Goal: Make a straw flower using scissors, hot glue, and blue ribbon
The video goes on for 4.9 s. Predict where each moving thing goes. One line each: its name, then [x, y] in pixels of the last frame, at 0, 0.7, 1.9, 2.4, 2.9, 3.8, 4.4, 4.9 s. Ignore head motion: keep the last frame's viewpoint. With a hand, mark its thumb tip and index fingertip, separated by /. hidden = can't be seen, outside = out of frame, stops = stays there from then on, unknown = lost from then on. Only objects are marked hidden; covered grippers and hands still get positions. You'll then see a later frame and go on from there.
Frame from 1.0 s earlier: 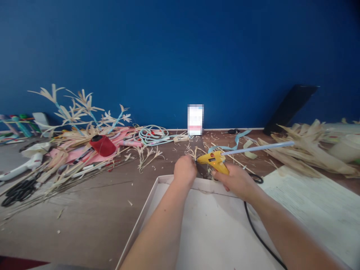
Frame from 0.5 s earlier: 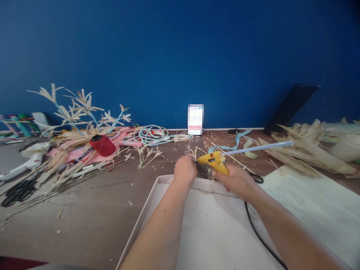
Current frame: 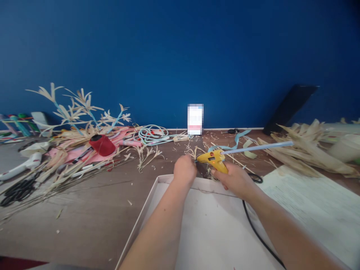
yellow hot glue gun: [215, 159] [216, 158] [216, 157] [285, 150] [352, 194] [297, 171] [338, 181] [334, 190]
light blue ribbon: [239, 140] [239, 140] [238, 139] [216, 154] stops
right hand: [214, 170]/[220, 176] [214, 168]/[220, 175] [216, 167]/[221, 175] [260, 159]/[259, 158] [312, 193]/[318, 189] [268, 175]/[266, 173] [312, 180]/[313, 178] [317, 183]/[315, 185]

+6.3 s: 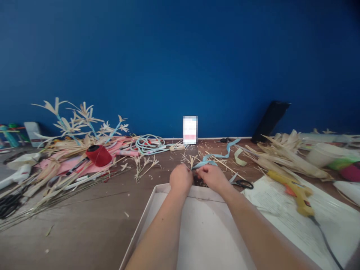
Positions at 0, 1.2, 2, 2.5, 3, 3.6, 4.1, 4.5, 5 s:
straw flower sprig: [191, 162] [198, 152] [202, 154] stops
light blue ribbon: [211, 158] [221, 155] stops
left hand: [189, 171]/[189, 173] [194, 164]/[195, 164] [197, 165]/[197, 167] stops
right hand: [198, 170]/[199, 178] [203, 157]/[200, 161] [205, 161]/[204, 159] [204, 162]/[205, 158] [203, 161]/[204, 158] [204, 161]/[205, 157] [203, 158]/[206, 159] [201, 157]/[207, 161] [200, 158]/[206, 161]

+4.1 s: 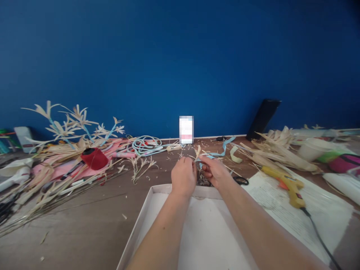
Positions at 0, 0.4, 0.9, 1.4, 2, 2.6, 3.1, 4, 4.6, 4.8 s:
straw flower sprig: [197, 153] [199, 153] [199, 154] [200, 154] [199, 154] [198, 152] [197, 150] [191, 149] [195, 151] [197, 150]
left hand: [193, 165]/[193, 166] [193, 165]/[193, 167] [194, 165]/[193, 165] [194, 162]/[194, 158] [197, 162]/[198, 163] [195, 161]/[196, 163] [193, 158]/[194, 159] [187, 156]/[188, 156] [191, 158]/[192, 158] [192, 157]/[193, 157]
right hand: [199, 157]/[203, 158] [197, 156]/[203, 159] [196, 157]/[202, 160] [199, 156]/[204, 159] [198, 159]/[199, 159] [198, 157]/[198, 155] [203, 154]/[201, 155] [208, 150]/[208, 157] [198, 155]/[198, 156] [198, 155]/[198, 155]

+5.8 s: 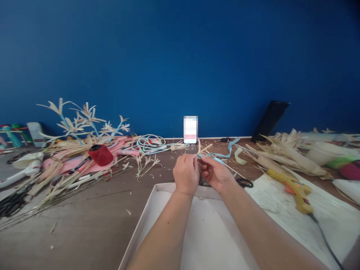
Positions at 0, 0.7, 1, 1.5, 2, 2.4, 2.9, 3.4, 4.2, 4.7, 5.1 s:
left hand: [195, 159]/[196, 157] [200, 160]/[200, 161] [200, 160]/[200, 159] [199, 160]/[199, 160] [199, 159]/[197, 153] [202, 156]/[204, 161] [204, 157]/[205, 156] [202, 157]/[204, 157] [199, 160]/[202, 160] [201, 161]/[203, 161] [203, 159]/[206, 159]

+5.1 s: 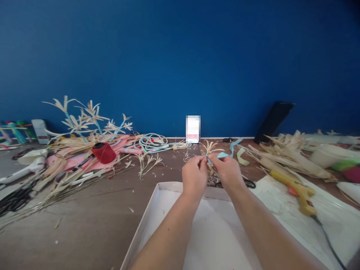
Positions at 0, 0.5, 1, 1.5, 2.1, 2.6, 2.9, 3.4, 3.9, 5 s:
left hand: [206, 159]/[208, 159] [208, 157]/[209, 159] [207, 157]/[206, 158] [202, 159]/[204, 159] [208, 158]/[211, 155] [214, 157]/[212, 158] [210, 156]/[208, 157] [207, 158]/[206, 158] [207, 158]/[208, 158] [212, 159]/[211, 160]

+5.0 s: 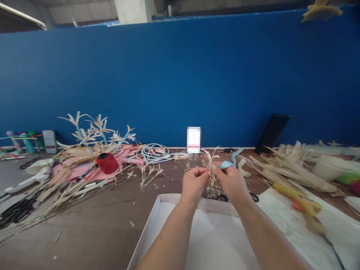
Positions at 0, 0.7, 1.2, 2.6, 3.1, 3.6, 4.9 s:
straw flower sprig: [210, 159] [210, 159] [209, 158] [210, 159] [219, 157] [218, 157] [209, 156]
left hand: [212, 171]/[211, 172] [211, 170]/[209, 172] [209, 169]/[208, 172] [207, 168]/[209, 172] [216, 169]/[217, 170] [219, 173]/[216, 172] [217, 172]/[212, 174]
right hand: [213, 164]/[211, 164] [211, 165]/[214, 173] [213, 165]/[211, 169] [210, 165]/[210, 171] [217, 162]/[217, 170] [217, 162]/[216, 168] [212, 164]/[213, 174]

